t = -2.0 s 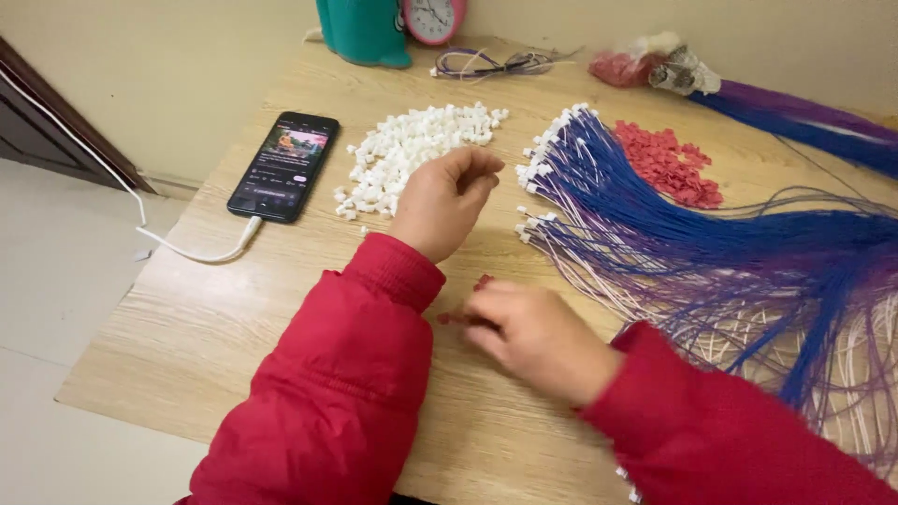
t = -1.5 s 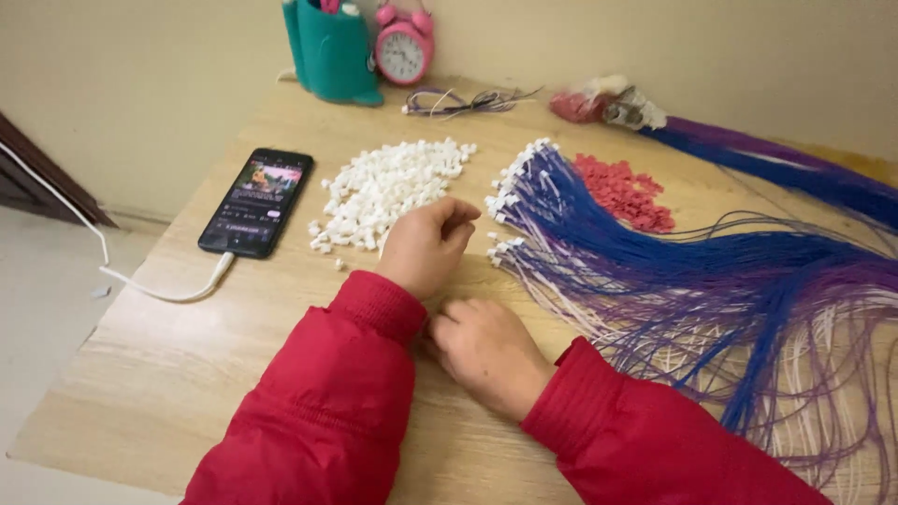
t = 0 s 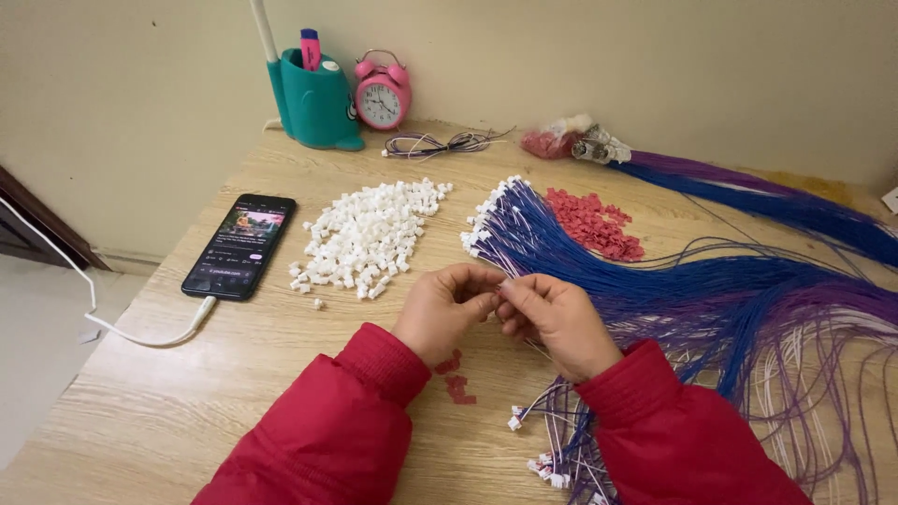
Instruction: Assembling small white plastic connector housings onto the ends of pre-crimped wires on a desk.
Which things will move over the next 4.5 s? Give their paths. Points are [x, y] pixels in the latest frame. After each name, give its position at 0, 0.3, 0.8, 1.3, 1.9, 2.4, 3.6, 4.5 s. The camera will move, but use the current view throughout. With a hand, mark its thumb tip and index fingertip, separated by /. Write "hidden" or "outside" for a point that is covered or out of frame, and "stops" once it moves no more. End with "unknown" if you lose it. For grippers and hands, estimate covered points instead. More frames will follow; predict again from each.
left hand: [502, 301]/[504, 275] [501, 300]/[505, 285] [495, 294]/[497, 283] [465, 337]/[473, 338] [494, 301]/[493, 293] [490, 295]/[490, 290] [500, 300]/[490, 284] [479, 308]/[503, 284]
right hand: [502, 282]/[501, 294] [504, 288]/[503, 295] [507, 282]/[501, 294] [507, 283]/[502, 291] [504, 286]/[497, 296] [495, 297]/[488, 287] [495, 311]/[490, 279] [503, 298]/[501, 281]

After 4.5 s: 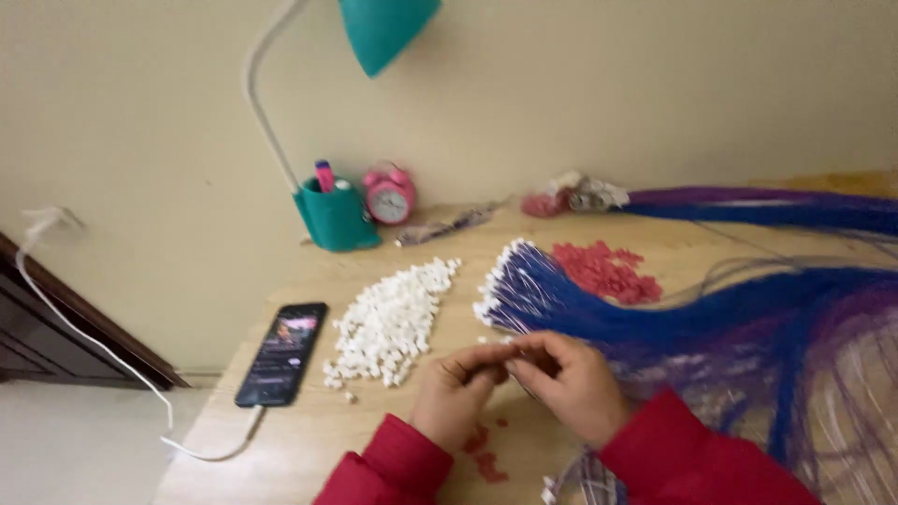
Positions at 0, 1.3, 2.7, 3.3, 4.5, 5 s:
wire set with white connector: [507, 359] [525, 343] [513, 353] stops
left hand: [496, 377]/[514, 351] [491, 353]/[493, 330] [511, 351]/[509, 336] [512, 351]/[511, 334] stops
right hand: [514, 365]/[511, 348] [530, 352]/[529, 336] [517, 366]/[517, 355] stops

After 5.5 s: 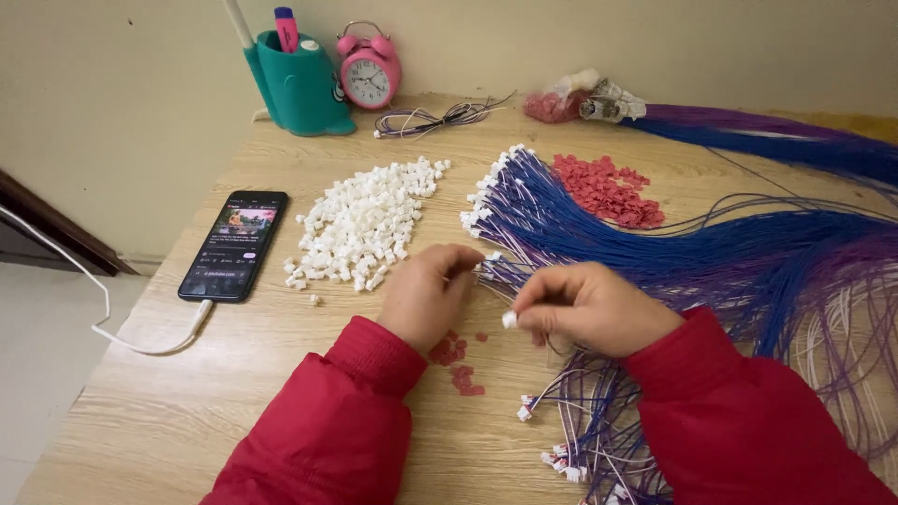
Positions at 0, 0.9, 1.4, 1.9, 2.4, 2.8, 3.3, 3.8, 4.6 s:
wire set with white connector: [509, 320] [565, 433] stops
left hand: [471, 274]/[481, 258] [474, 285]/[476, 278] [501, 289]/[505, 277] [501, 278]/[504, 271] [498, 275]/[505, 271] [492, 270]/[506, 259] [494, 268]/[492, 253] stops
right hand: [518, 325]/[514, 319] [487, 345]/[491, 335] [518, 276]/[521, 273] [511, 281]/[515, 278] [514, 275]/[510, 280] [514, 280]/[515, 270] [499, 287]/[509, 279] [502, 289]/[510, 283] [502, 284]/[505, 272]

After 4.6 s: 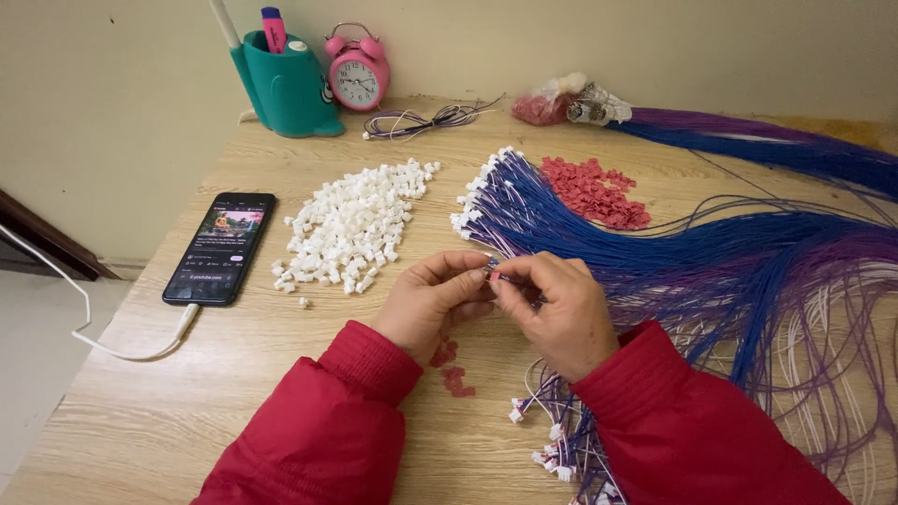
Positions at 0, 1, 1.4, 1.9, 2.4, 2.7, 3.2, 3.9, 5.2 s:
wire set with white connector: [492, 275] [493, 277] [494, 276] [489, 279] [488, 280] [490, 276] [489, 278] [489, 279] [510, 389]
left hand: [483, 274]/[484, 261] [487, 276]/[489, 278] [479, 274]/[489, 270] [482, 275]/[478, 260] [483, 275]/[480, 262] [484, 271]/[483, 256] [482, 275]/[476, 252] [484, 277]/[479, 250] [455, 279]/[469, 248]
right hand: [491, 284]/[495, 272] [495, 282]/[486, 262] [495, 285]/[497, 268] [491, 289]/[494, 282] [495, 288]/[489, 282] [497, 283]/[491, 277] [497, 285]/[490, 276] [495, 283]/[493, 270] [503, 357]/[515, 382]

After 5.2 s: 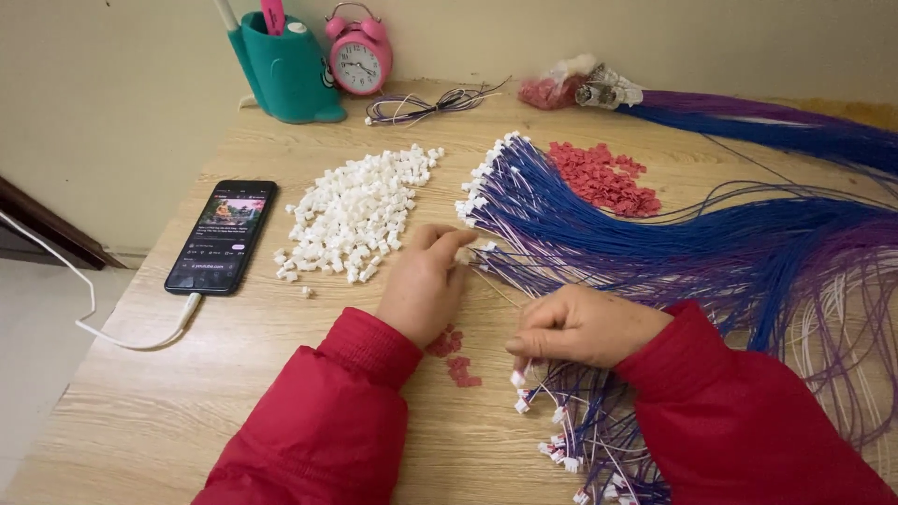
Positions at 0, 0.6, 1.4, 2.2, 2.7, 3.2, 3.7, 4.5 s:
wire set with white connector: [518, 379] [498, 354] [530, 414] hidden hidden hidden hidden hidden
wire set with white connector: hidden hidden [486, 253] [500, 271] [506, 283] [506, 279] [504, 280] [499, 277]
left hand: [461, 267]/[475, 235] [467, 251]/[480, 241] [482, 258]/[490, 238] [498, 277]/[500, 261] [508, 286]/[508, 267] [505, 273]/[506, 261] [505, 274]/[504, 268] [495, 264]/[491, 251]
right hand: [510, 346]/[523, 372] [500, 315]/[491, 343] [495, 397]/[488, 381] [485, 335]/[482, 334] [538, 251]/[535, 258] [512, 282]/[510, 255] [510, 285]/[501, 271] [504, 285]/[502, 272]

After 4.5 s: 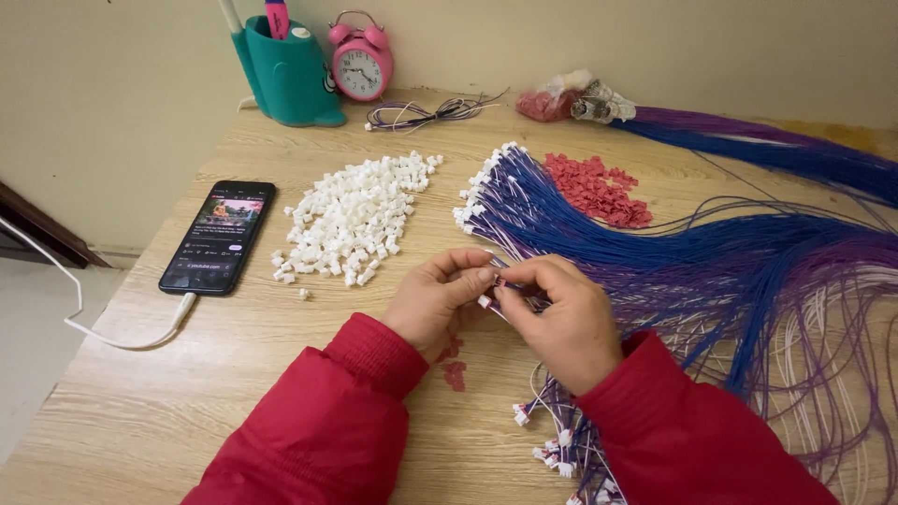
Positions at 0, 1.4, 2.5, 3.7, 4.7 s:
wire set with white connector: [495, 283] [498, 284] [499, 285] [501, 286] [501, 381]
left hand: [491, 271]/[488, 258] [493, 271]/[488, 263] [495, 272]/[490, 266] [497, 273]/[492, 267] [471, 279]/[472, 262]
right hand: [501, 291]/[499, 278] [498, 288]/[500, 276] [499, 288]/[497, 277] [503, 287]/[499, 268] [500, 354]/[497, 336]

